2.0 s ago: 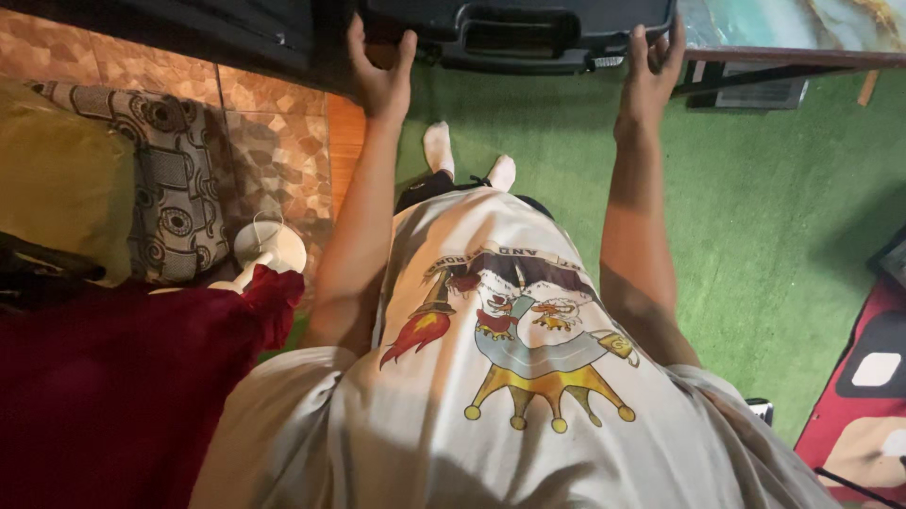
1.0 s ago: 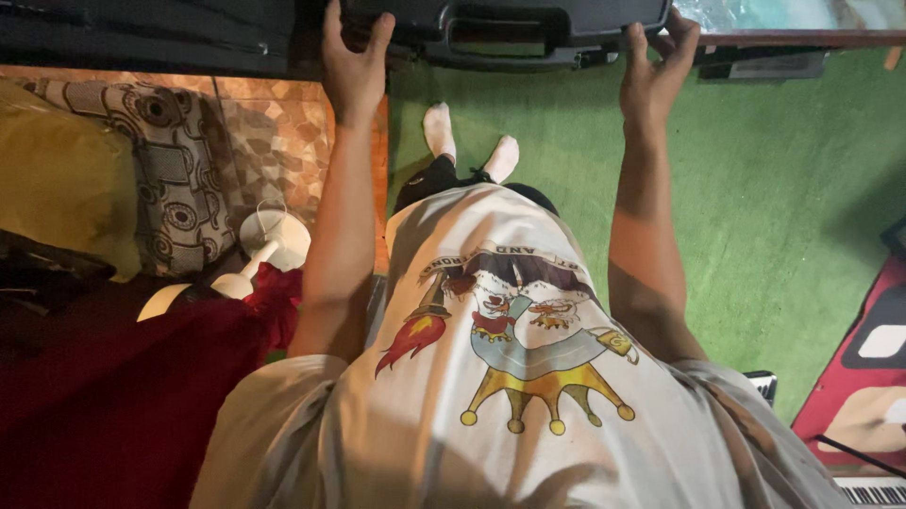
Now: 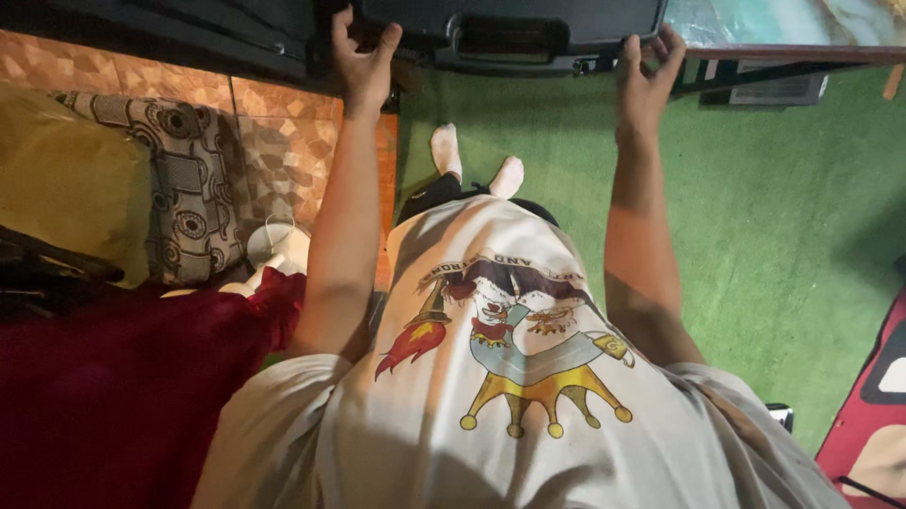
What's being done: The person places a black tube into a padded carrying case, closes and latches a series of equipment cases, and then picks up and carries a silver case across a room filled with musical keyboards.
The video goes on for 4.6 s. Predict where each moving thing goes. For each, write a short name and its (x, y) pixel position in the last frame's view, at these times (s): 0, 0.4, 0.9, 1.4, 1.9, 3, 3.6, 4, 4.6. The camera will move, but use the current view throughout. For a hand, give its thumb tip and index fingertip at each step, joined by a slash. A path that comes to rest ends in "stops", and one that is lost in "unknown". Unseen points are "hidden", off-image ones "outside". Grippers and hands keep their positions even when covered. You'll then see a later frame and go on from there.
black plastic carrying case: (510, 23) (498, 12) (495, 10) (499, 8) stops
left hand: (394, 29)/(359, 4) (543, 52)/(572, 19) (576, 48)/(610, 25) (576, 50)/(611, 27) (560, 54)/(593, 23) (533, 82)/(563, 57) stops
right hand: (631, 44)/(664, 28) (604, 63)/(591, 71) (609, 61)/(596, 74) (604, 61)/(586, 71) (575, 86)/(581, 79) (551, 78)/(577, 73) (542, 80)/(587, 67) (542, 81)/(583, 62) (536, 96)/(579, 59)

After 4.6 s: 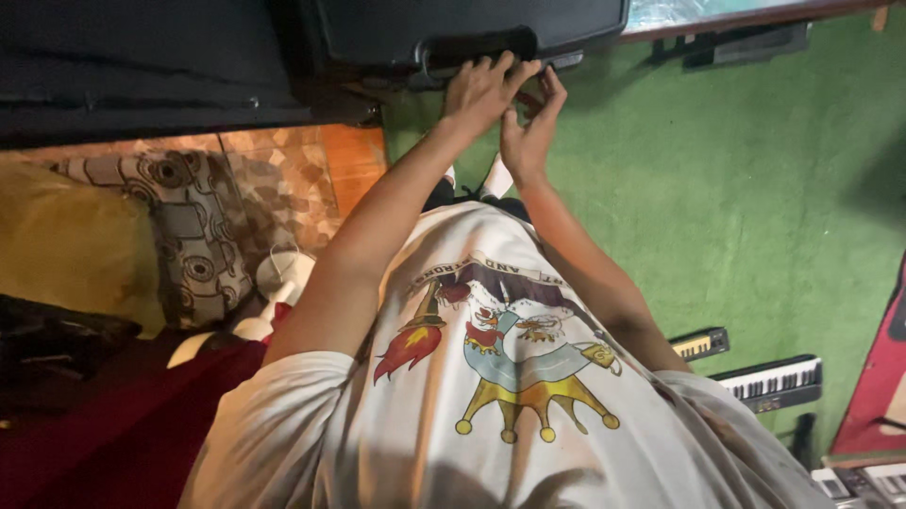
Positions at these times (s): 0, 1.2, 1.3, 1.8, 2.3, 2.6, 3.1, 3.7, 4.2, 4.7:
black plastic carrying case: (467, 25) outside outside outside outside outside outside outside outside outside
left hand: (510, 92)/(534, 59) (429, 113)/(401, 93) (434, 111)/(402, 95) (441, 92)/(415, 88) (472, 68)/(409, 73) (467, 71)/(404, 73) (433, 127)/(390, 111) (363, 8)/outside (353, 7)/outside outside
right hand: (511, 109)/(548, 68) (440, 103)/(400, 89) (442, 102)/(404, 92) (453, 88)/(404, 76) (456, 75)/(410, 51) (451, 87)/(412, 54) (544, 84)/(538, 46) outside (582, 2)/outside outside

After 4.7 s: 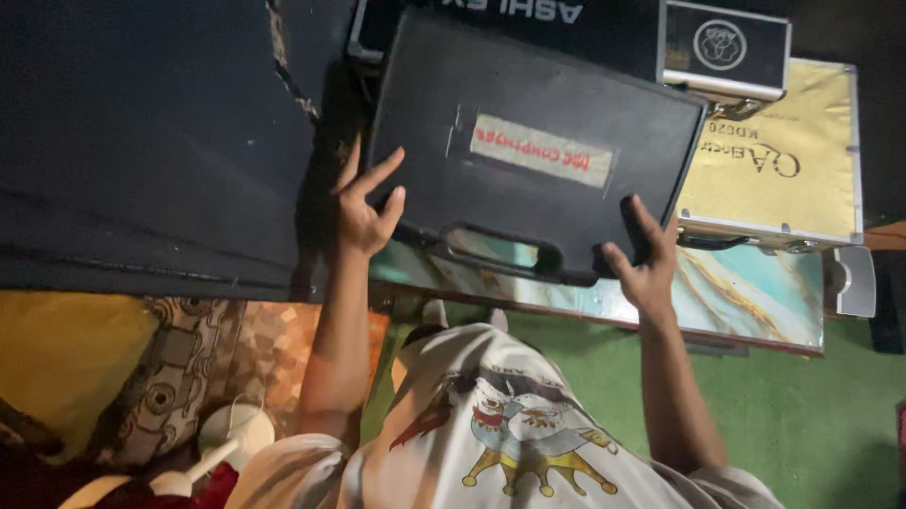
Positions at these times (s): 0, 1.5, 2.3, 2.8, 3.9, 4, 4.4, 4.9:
black plastic carrying case: (535, 153) (540, 13) outside outside (525, 15) stops
left hand: (397, 187)/(397, 151) (489, 52)/(486, 16) (507, 18)/outside (501, 10)/outside (502, 196)/(497, 152) (490, 229)/(489, 189) (479, 259)/(477, 230) (486, 261)/(485, 233)
right hand: (604, 243)/(634, 199) (589, 67)/(596, 29) (585, 23)/outside (583, 15)/outside (501, 188)/(512, 144) (488, 226)/(496, 188) (484, 258)/(486, 230) (488, 260)/(491, 235)

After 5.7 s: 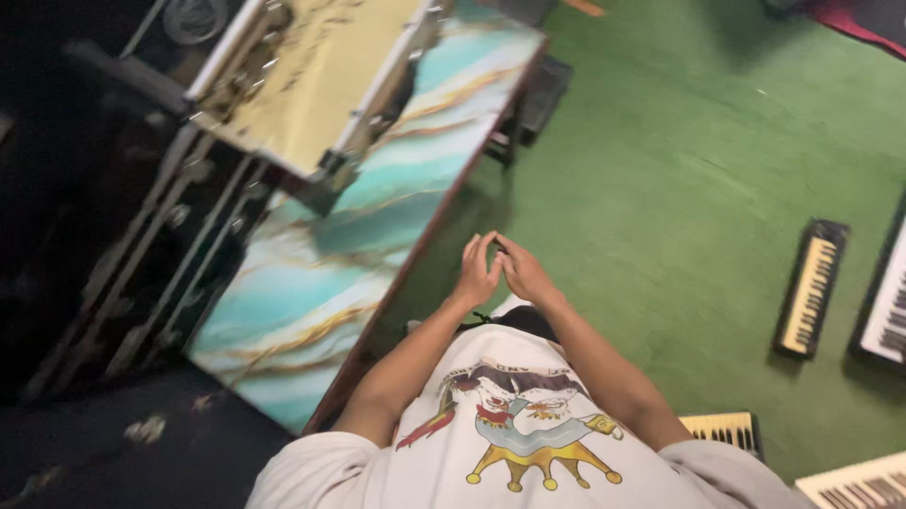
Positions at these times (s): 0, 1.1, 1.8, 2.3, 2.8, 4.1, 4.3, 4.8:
left hand: (500, 258)/(491, 233) (766, 240)/(774, 216) (810, 127)/(815, 135) outside outside outside outside outside
right hand: (501, 257)/(497, 235) (781, 230)/(761, 217) (829, 137)/(805, 133) outside/(905, 84) outside outside outside outside

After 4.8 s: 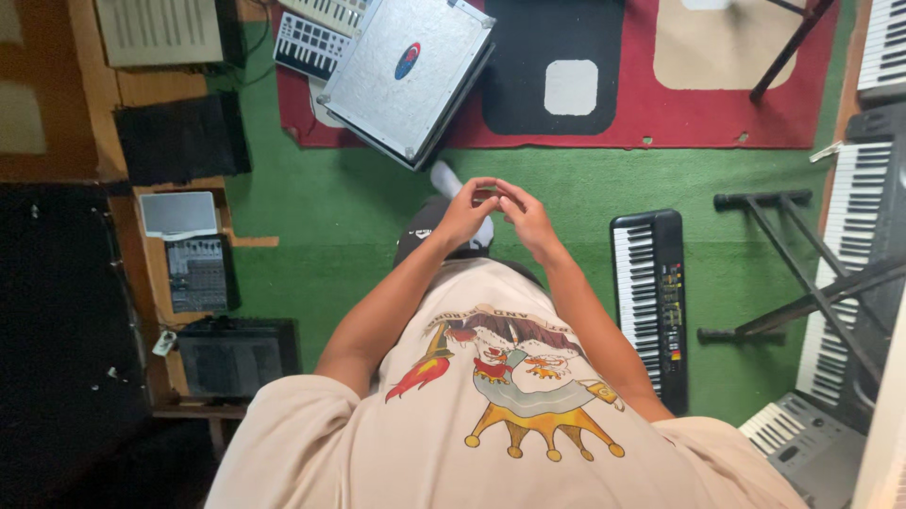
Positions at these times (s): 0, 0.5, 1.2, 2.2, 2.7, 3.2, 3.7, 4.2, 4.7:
silver case with oval sticker: (408, 65) (408, 65) (408, 65) (408, 65) (434, 75) (420, 52) (423, 3) (429, 33) (442, 138)
left hand: (496, 198)/(495, 183) (502, 117)/(499, 105) (436, 65)/(431, 61) (410, 133)/(389, 140) (396, 136)/(391, 151) (397, 130)/(379, 148) (413, 111)/(388, 131) (455, 150)/(424, 184) (516, 219)/(491, 248)
right hand: (504, 200)/(499, 183) (509, 121)/(502, 107) (454, 38)/(447, 35) outside outside outside outside outside (433, 13)/(417, 14)

